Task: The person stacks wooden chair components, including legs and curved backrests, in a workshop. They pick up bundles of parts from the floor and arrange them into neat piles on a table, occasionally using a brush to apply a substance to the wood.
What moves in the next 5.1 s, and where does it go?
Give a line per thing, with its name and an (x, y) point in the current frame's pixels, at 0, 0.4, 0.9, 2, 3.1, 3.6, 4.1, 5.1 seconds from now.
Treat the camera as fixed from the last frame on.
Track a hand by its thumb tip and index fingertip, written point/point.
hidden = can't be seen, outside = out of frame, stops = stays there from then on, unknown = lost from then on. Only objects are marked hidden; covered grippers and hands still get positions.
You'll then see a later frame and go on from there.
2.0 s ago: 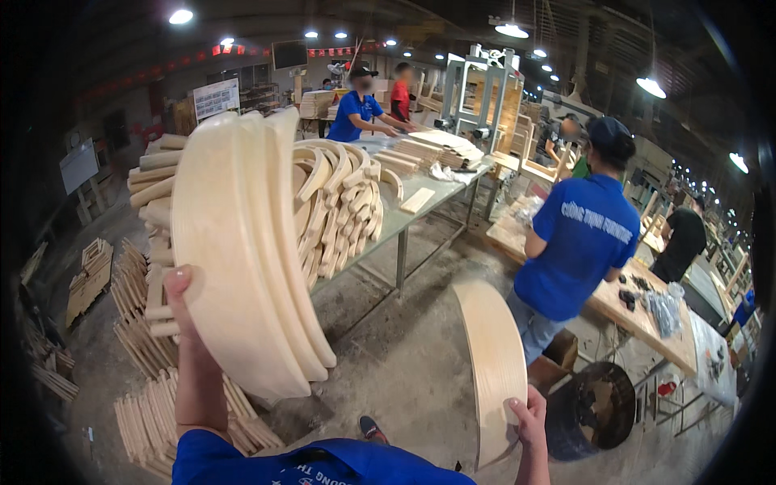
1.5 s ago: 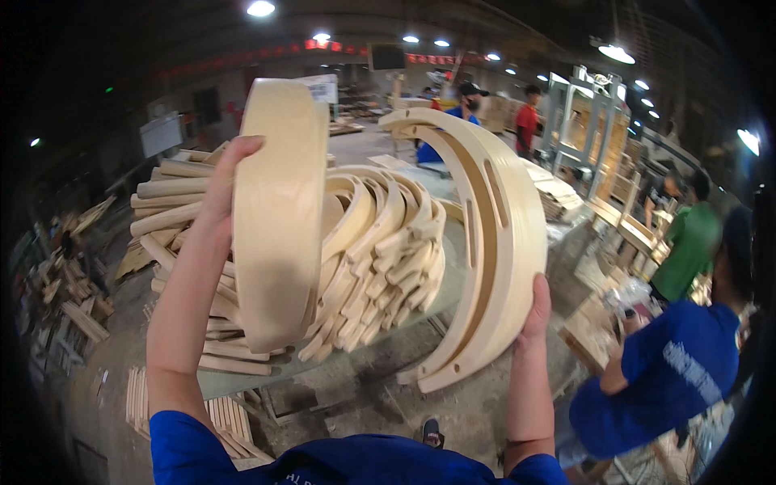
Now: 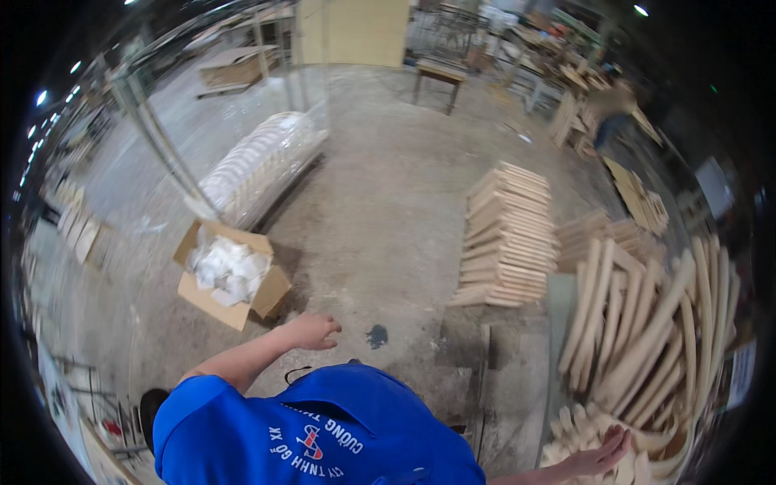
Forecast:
white foam wrapping sheet: (255, 158) (255, 158) (255, 158) (244, 156) (276, 174) (233, 306) (231, 255) hidden
left hand: (341, 347)/(344, 333) (352, 255)/(357, 246) (268, 197)/(259, 195) (247, 170)/(247, 172) (266, 183)/(264, 194) (253, 289)/(250, 295) (223, 257)/(225, 259) (238, 184)/(223, 192)
right hand: (621, 439)/(628, 431) (524, 215)/(526, 206) (386, 128)/(386, 123) (263, 152)/(256, 147) (267, 160)/(267, 169) (269, 193)/(269, 198) (242, 166)/(244, 170) (240, 179)/(244, 176)

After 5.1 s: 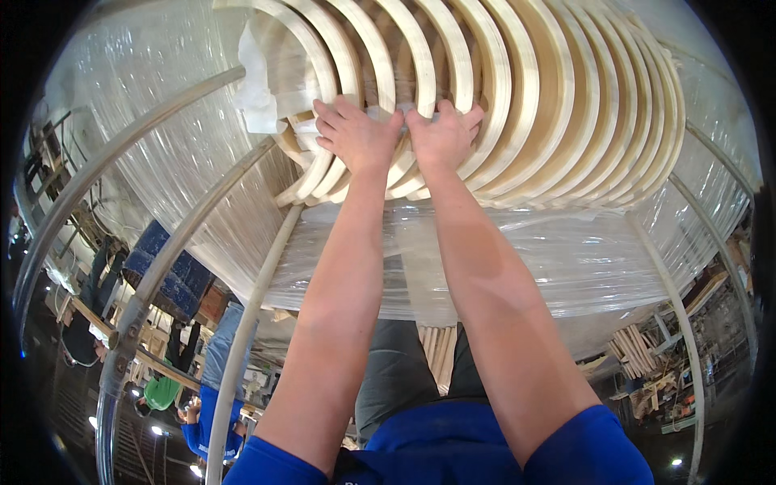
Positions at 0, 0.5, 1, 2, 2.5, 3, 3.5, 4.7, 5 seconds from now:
bundle of slotted curved wooden backrests: (337, 91) (337, 91) (350, 92) (339, 108) (362, 122) (267, 145) (280, 156) (239, 134) (252, 163)
single curved wooden backrest: (384, 91) (384, 91) (384, 91) (384, 91) (384, 91) (384, 91) (350, 69) hidden hidden
left hand: (399, 114)/(337, 101) (394, 121)/(338, 99) (371, 134)/(337, 103) (319, 218)/(285, 170) (367, 239)/(314, 180) (239, 253)/(230, 210) (234, 176)/(238, 163) (189, 308)/(189, 236) (193, 344)/(197, 249)
right hand: (416, 115)/(440, 107) (417, 110)/(440, 109) (420, 115)/(441, 112) (340, 109)/(322, 109) (392, 175)/(373, 163) (363, 99)/(395, 78) (371, 130)/(394, 76) unknown

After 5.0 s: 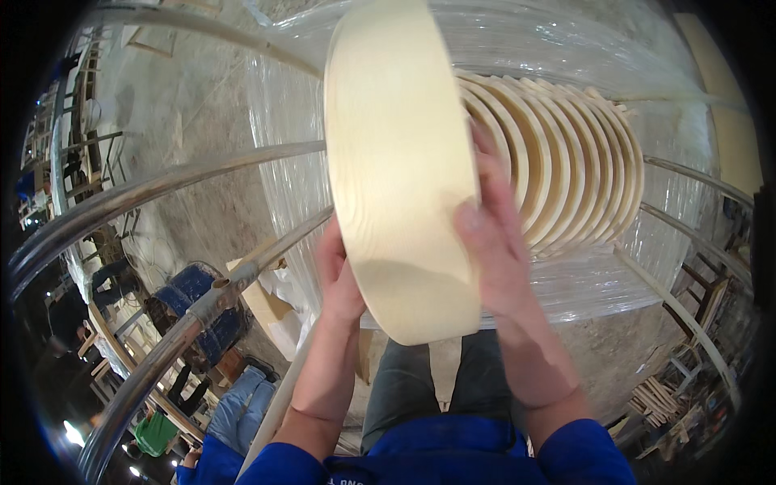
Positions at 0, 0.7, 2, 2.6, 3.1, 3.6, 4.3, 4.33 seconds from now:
bundle of slotted curved wooden backrests: (351, 202) (356, 239) (339, 366) (577, 456) (648, 449) (657, 462) (627, 460) (624, 461)
pair of curved wooden backrests: hidden (469, 159) (661, 408) (543, 476) (541, 458) (560, 476) (594, 470) (592, 471)
left hand: (375, 238)/(371, 205) (342, 287)/(353, 264) (240, 459)/(254, 358) (594, 469)/(594, 447) (646, 457)/(651, 442) (661, 465)/(660, 456) (638, 460)/(635, 455) (635, 462)/(633, 456)
right hand: (460, 205)/(461, 152) (461, 169)/(479, 157) (662, 408)/(670, 407) outside outside/(504, 477) (555, 479)/(556, 473) (587, 477)/(585, 471) (586, 478)/(585, 472)

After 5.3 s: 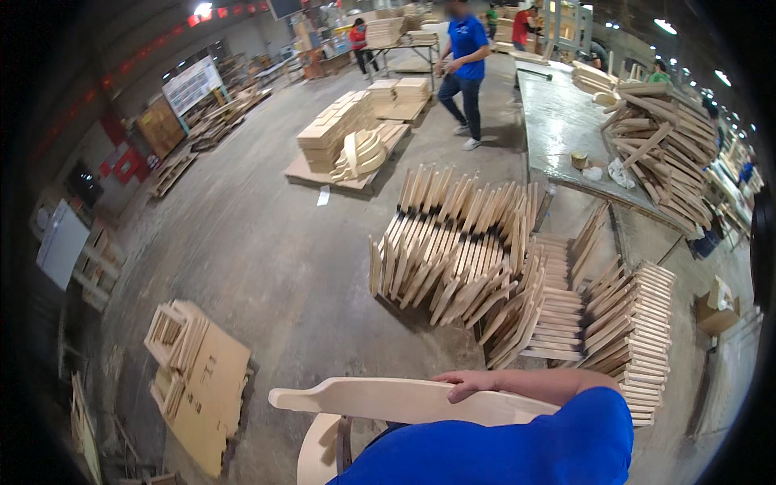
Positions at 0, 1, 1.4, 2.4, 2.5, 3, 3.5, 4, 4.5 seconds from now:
bundle of slotted curved wooden backrests: (323, 451) (263, 209) (303, 163) (418, 105) (435, 104) (504, 94) (552, 121) (565, 146) (564, 135)
pair of curved wooden backrests: (406, 400) (309, 199) (341, 164) (442, 127) (456, 132) (497, 142) (493, 137) (494, 127) (515, 126)
left hand: (314, 458)/(325, 451) (259, 190)/(266, 198) (294, 145)/(299, 154) (412, 84)/(413, 94) (428, 82)/(430, 91) (505, 66)/(506, 81) (568, 103)/(565, 113) (582, 124)/(590, 134) (564, 111)/(574, 112)
right hand: (449, 399)/(433, 383) (323, 203)/(327, 208) (343, 164)/(351, 177) (422, 127)/(425, 133) (432, 131)/(436, 136) (472, 132)/(476, 139) (479, 117)/(479, 127) (481, 106)/(480, 115) (497, 113)/(500, 122)

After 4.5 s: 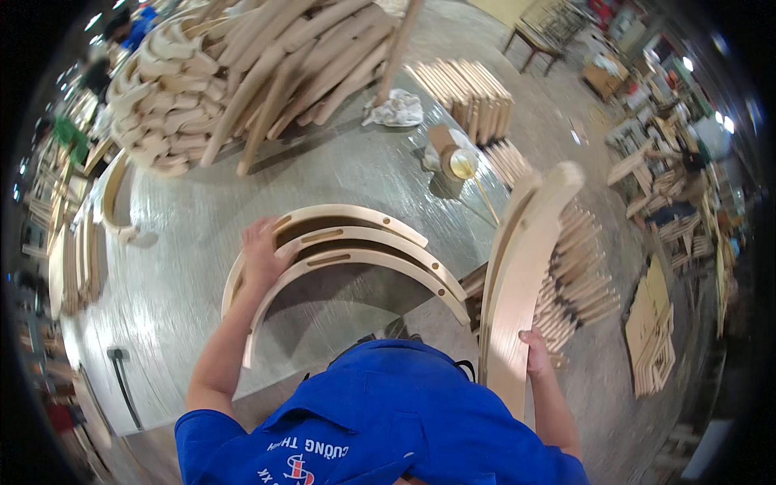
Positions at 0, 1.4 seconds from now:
bundle of slotted curved wooden backrests: (339, 236) (277, 256)
left hand: (298, 249)/(277, 225) (105, 64)/(89, 100)
right hand: (521, 334)/(509, 323) (374, 101)/(367, 96)

